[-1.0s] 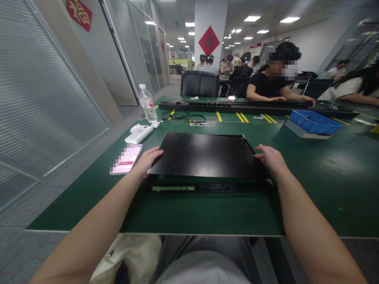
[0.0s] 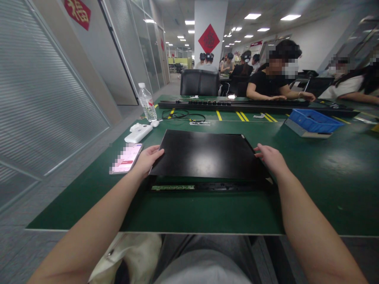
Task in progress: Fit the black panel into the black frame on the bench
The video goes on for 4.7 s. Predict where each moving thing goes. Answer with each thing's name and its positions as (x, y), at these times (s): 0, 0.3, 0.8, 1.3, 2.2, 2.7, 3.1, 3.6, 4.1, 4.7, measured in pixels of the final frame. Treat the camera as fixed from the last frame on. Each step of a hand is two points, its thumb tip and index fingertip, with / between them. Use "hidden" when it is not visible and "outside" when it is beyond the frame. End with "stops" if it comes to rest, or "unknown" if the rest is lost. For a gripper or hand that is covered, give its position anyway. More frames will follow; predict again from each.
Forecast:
right hand: (257, 145)/(254, 151) (258, 144)/(254, 151) (256, 145)/(253, 152) (256, 144)/(254, 151) (254, 148)/(253, 154) (252, 150)/(253, 155) (252, 151)/(252, 155) (251, 152)/(252, 156) stops

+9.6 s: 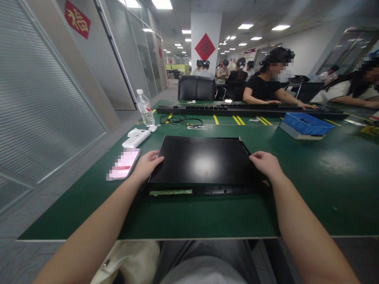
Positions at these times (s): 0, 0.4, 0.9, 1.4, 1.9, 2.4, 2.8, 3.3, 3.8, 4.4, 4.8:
left hand: (166, 158)/(163, 154) (166, 158)/(163, 153) (164, 157)/(163, 153) (163, 156)/(163, 152) (163, 157)/(163, 151) (162, 158)/(164, 150) (163, 158)/(164, 151) (162, 155)/(162, 151) (165, 159)/(162, 158) stops

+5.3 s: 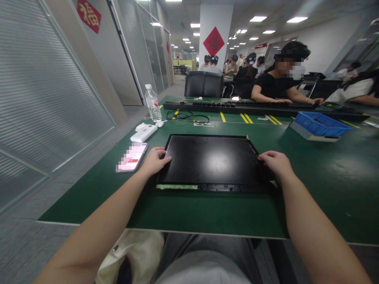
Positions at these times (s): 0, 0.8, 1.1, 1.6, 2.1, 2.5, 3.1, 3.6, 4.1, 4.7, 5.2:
left hand: (171, 158)/(168, 156) (178, 167)/(179, 159) (180, 181)/(184, 174) (182, 183)/(186, 176) (180, 182)/(182, 182) (178, 181)/(179, 184) (178, 163)/(177, 164) (165, 157)/(166, 154) (163, 158)/(167, 154) (162, 158)/(162, 154) (163, 155)/(168, 152)
right hand: (260, 158)/(259, 159) (260, 157)/(260, 159) (259, 157)/(260, 159) (259, 157)/(259, 159) (259, 157)/(259, 159) (259, 157)/(258, 159) (259, 157)/(258, 159) (259, 157)/(258, 159) (258, 157)/(258, 158) (270, 152)/(268, 154) (259, 159)/(257, 159)

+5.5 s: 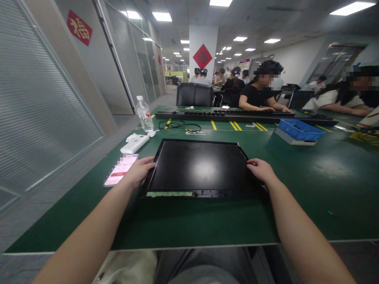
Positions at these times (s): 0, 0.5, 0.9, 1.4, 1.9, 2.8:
left hand: (157, 166)/(159, 158) (157, 163)/(156, 155) (156, 161)/(155, 154) (163, 161)/(160, 155) (160, 166)/(162, 159) (167, 164)/(161, 160)

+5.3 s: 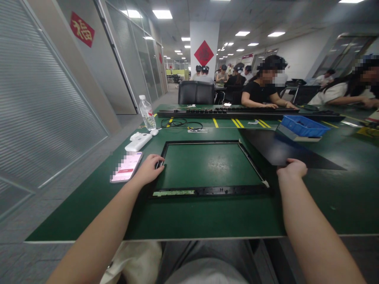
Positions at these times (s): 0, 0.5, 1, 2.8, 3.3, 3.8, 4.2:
black glossy panel: hidden hidden (274, 148) (274, 147) (274, 148) (274, 143) (252, 139)
left hand: (165, 167)/(165, 163) (164, 167)/(165, 163) (161, 165)/(165, 163) (156, 169)/(165, 162) (156, 168)/(164, 162) (155, 167)/(164, 160) (157, 158)/(159, 153)

